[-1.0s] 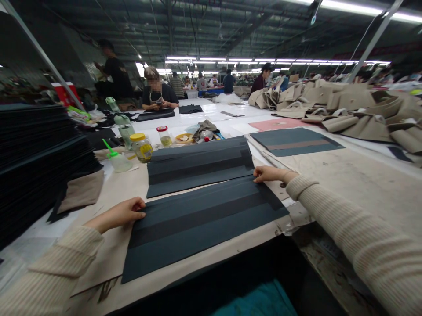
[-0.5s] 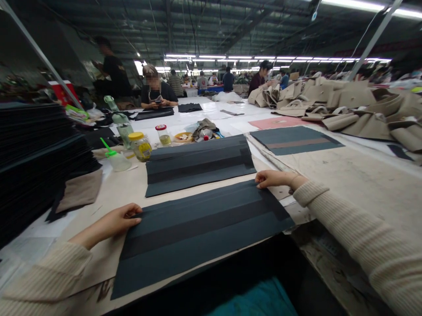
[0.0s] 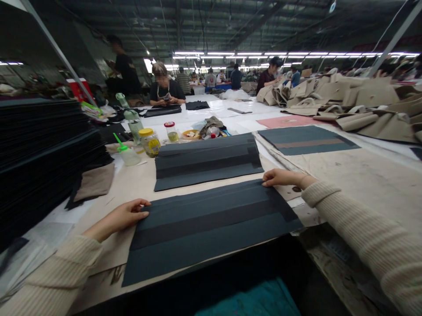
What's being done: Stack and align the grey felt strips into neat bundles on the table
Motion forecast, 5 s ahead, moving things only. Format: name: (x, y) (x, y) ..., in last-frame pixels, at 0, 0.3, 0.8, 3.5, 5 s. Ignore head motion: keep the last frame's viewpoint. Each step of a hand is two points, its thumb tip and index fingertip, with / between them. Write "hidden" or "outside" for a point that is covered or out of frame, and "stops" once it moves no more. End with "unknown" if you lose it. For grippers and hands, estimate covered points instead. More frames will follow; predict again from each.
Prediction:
wide grey felt panel bundle: (212, 226) (218, 220) (220, 219) (325, 152) (310, 149)
left hand: (152, 212)/(151, 207) (152, 213)/(150, 207) (143, 212)/(140, 207) (287, 148)/(283, 148) (282, 147)/(282, 147)

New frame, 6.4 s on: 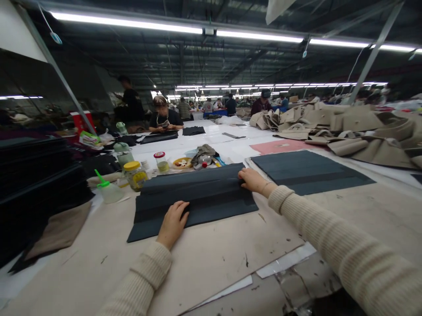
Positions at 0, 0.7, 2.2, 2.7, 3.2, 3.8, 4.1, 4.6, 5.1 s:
grey felt strip: (194, 200) (186, 210) outside outside (184, 289) (194, 280) stops
grey felt strip: hidden hidden hidden hidden (192, 214) (196, 204) (196, 202) (195, 206) (203, 216)
left hand: (187, 212)/(191, 204) (186, 213)/(187, 200) (58, 314)/(77, 300) unknown
right hand: (243, 185)/(240, 180) (238, 219)/(232, 219) outside (284, 249)/(277, 233) (266, 235)/(259, 217) (246, 187)/(244, 181) (246, 188)/(246, 183) (241, 214)/(236, 215) (257, 253)/(251, 260)

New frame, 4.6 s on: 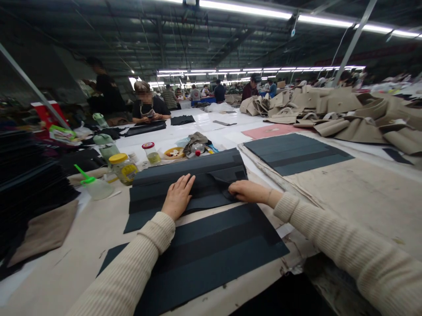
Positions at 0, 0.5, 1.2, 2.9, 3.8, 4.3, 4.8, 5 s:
grey felt strip: (193, 193) (201, 203) (196, 194) (188, 197) (186, 300) (178, 306) stops
left hand: (189, 194)/(196, 178) (188, 194)/(198, 188) (144, 209)/(147, 208) unknown
right hand: (238, 196)/(234, 197) (256, 228)/(251, 235) (244, 187)/(248, 193) (264, 183)/(257, 173) (276, 240)/(265, 233) (267, 215)/(263, 212) (239, 190)/(243, 188) (239, 187)/(238, 183)

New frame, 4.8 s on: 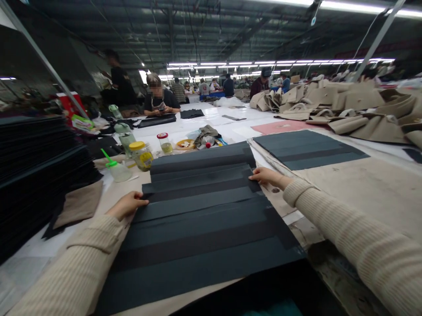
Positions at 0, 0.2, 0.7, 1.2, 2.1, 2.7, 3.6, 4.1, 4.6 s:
grey felt strip: (200, 189) (200, 189) (203, 173) (206, 175) (197, 186) (216, 174) (196, 189) (161, 206) (150, 213)
right hand: (247, 179)/(252, 179) (249, 176)/(247, 173) (250, 163)/(249, 159) (249, 169)/(253, 152) (232, 181)/(226, 169) (233, 172)/(225, 167) (237, 174)/(234, 159) (227, 190)/(221, 177) (217, 207)/(209, 192)

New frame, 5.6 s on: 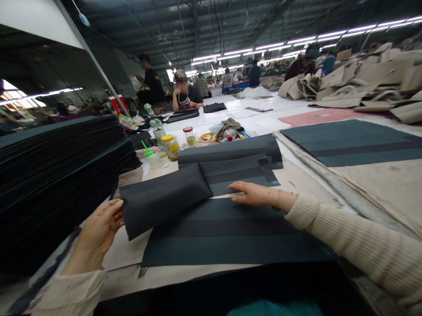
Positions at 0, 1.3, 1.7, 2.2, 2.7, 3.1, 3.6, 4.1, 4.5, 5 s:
grey felt strip: (232, 230) (232, 230) (232, 230) (232, 230) (232, 230) (232, 230) (232, 230) (232, 230) (225, 208) (225, 211)
grey felt strip: (173, 197) hidden (252, 177) (257, 213) (230, 244) (226, 243) stops
grey felt strip: (224, 175) (224, 175) (224, 175) (224, 175) (224, 175) (224, 175) (217, 180) (220, 159) (224, 156) (224, 156)
long black tape strip: hidden hidden (252, 176) (257, 208) (229, 242) (226, 240) stops
left hand: (128, 203)/(127, 202) (235, 189)/(232, 179) (204, 174)/(209, 171) (196, 177)/(200, 177) (161, 223)/(162, 204) (163, 202)/(159, 193) (172, 190)/(167, 186) (174, 168)/(170, 167) (175, 206)/(176, 198) (172, 210)/(170, 205)

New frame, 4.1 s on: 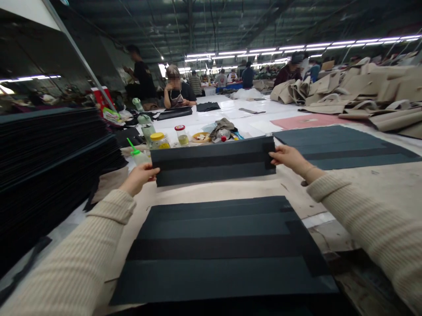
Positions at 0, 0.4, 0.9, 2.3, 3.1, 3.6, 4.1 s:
grey felt strip: (219, 204) (219, 203) (219, 206) (215, 184) stops
grey felt strip: (219, 214) (219, 214) (219, 216) (216, 191) stops
grey felt strip: (221, 250) (219, 249) (219, 251) (216, 216) stops
long black tape strip: (221, 248) (219, 247) (218, 248) (227, 208) (229, 209) (273, 195) (309, 187)
left hand: (164, 169)/(160, 168) (164, 211)/(165, 202) (161, 215)/(158, 210) (148, 194)/(156, 188) (160, 210)/(168, 203) (161, 209)/(169, 201) (165, 204)/(171, 201)
right hand: (268, 154)/(270, 153) (284, 195)/(284, 191) (285, 208)/(288, 201) (154, 222)/(154, 221) (162, 228)/(160, 230) (302, 186)/(309, 192) (379, 157)/(384, 169)

